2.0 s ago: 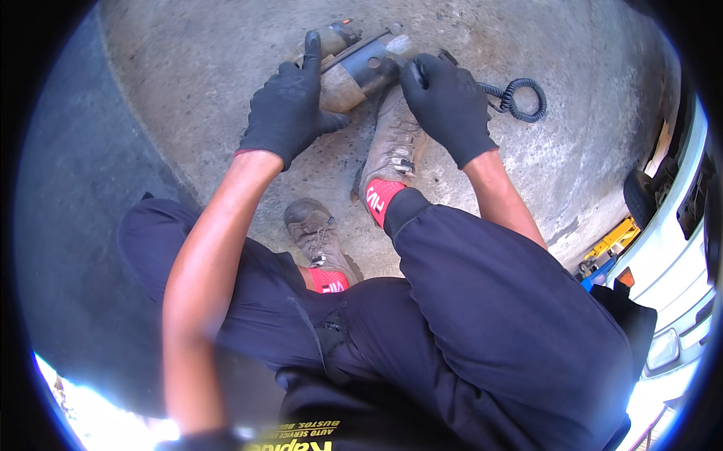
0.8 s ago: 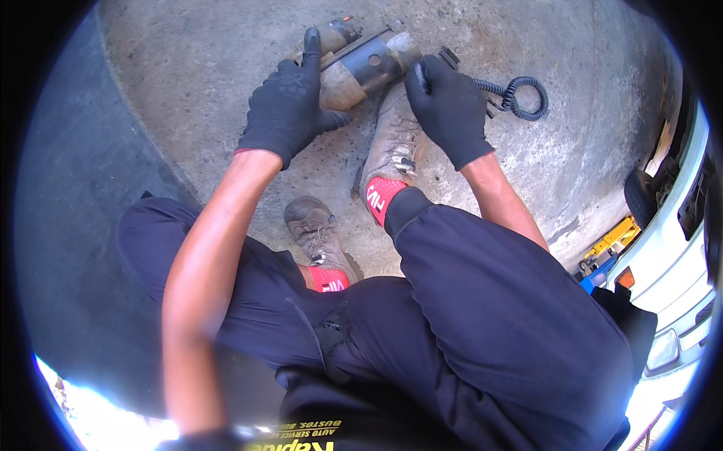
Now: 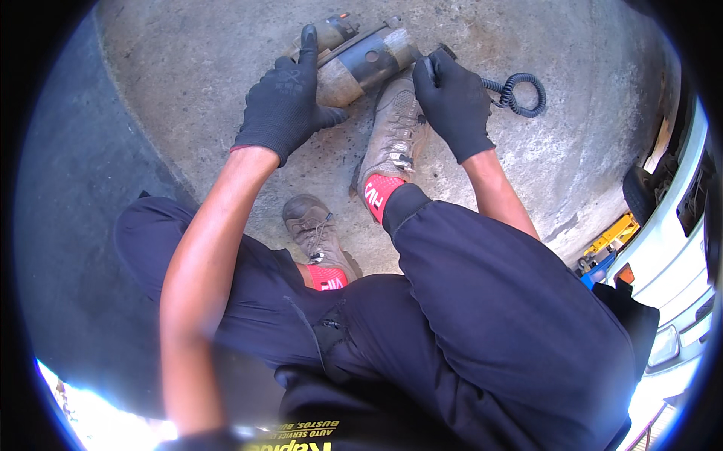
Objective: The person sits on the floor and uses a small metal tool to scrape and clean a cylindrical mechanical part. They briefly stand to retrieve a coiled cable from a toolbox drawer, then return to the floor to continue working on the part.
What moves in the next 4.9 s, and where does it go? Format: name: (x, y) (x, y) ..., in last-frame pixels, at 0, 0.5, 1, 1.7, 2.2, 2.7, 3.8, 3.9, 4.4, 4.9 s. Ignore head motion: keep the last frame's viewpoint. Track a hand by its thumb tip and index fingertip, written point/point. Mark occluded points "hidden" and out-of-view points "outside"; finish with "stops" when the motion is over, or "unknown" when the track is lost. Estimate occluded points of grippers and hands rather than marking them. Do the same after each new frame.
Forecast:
pointed test probe with coiled black cable: (498, 89) (496, 89) (496, 87) (505, 91) (480, 86) (498, 82) (515, 84) (526, 89) (524, 85) (519, 84)
left hand: (336, 110)/(306, 30) (336, 111)/(307, 31) (335, 110)/(306, 29) (336, 111)/(308, 29) (337, 113)/(307, 32) (292, 35)/(278, 27) (353, 96)/(328, 62) (338, 90)/(322, 57) (332, 97)/(322, 62) (336, 97)/(329, 57)
right hand: (419, 64)/(428, 76) (420, 62)/(428, 72) (417, 63)/(424, 72) (412, 46)/(425, 50) (401, 43)/(424, 49) (433, 34)/(442, 42) (432, 61)/(432, 50) (435, 65)/(435, 54) (410, 65)/(412, 56) (403, 47)/(412, 47)

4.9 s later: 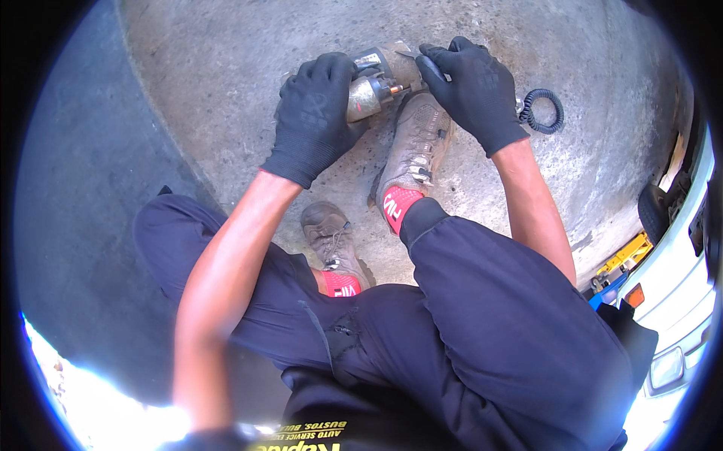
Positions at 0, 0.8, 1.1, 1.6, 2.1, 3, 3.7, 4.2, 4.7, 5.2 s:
cylindrical metal starter motor: (366, 86) (362, 75) (362, 72) (360, 69) (357, 68) (357, 66) (357, 65) (353, 66) (357, 66) (347, 76)
pointed test probe with coiled black cable: (528, 107) (538, 98) stops
small black wire brush: (467, 67) (467, 67) (469, 93) (429, 73) (445, 45) (434, 46) (404, 64) (403, 40) (403, 30) (407, 59)
left hand: (358, 108)/(352, 69) (350, 95)/(344, 56) (351, 93)/(343, 55) (350, 84)/(343, 50) (349, 84)/(340, 49) (350, 83)/(338, 47) (353, 80)/(340, 49) (349, 82)/(336, 48) (359, 80)/(341, 48) (275, 9)/(333, 30)
right hand: (423, 62)/(432, 62) (559, 82)/(567, 78) (469, 104)/(476, 96) (434, 82)/(438, 73) (446, 63)/(446, 47) (437, 41)/(445, 38) (410, 55)/(405, 42) (407, 55)/(404, 42) (410, 51)/(410, 34) (421, 49)/(433, 53)

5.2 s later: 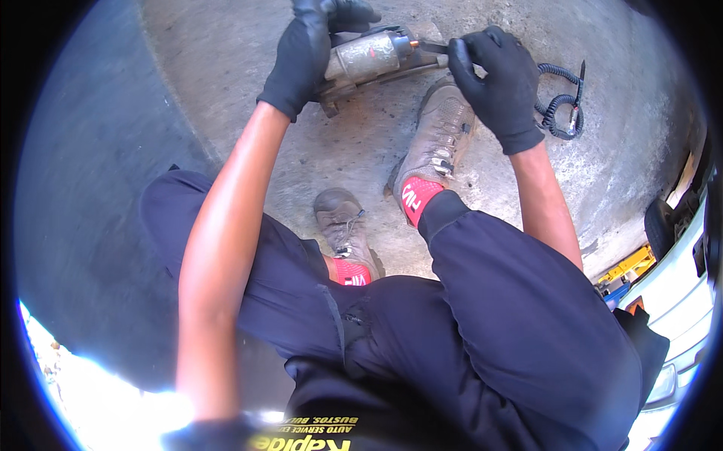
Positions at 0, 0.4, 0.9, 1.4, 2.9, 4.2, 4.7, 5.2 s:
cylindrical metal starter motor: (376, 61) (377, 60) (376, 59) (378, 60) (393, 65) (381, 65) (394, 66) (401, 68)
pointed test probe with coiled black cable: (563, 100) (563, 100) (563, 100) (563, 100) (563, 100) (582, 115) (561, 119) (556, 115)
small black wire brush: (445, 50) (455, 45) (441, 60) (480, 40) (491, 55) (495, 87) hidden hidden
left hand: outside/(365, 13) outside/(350, 8) outside/(353, 13) outside/(353, 14) (412, 74)/(391, 47) (356, 19)/(331, 33) (398, 47)/(356, 23) (402, 53)/(359, 22)
right hand: (456, 42)/(467, 47) (458, 48)/(465, 53) (453, 49)/(464, 50) (481, 29)/(490, 37) (498, 44)/(500, 62) (498, 54)/(500, 40) (454, 68)/(458, 60) (448, 64)/(454, 58)

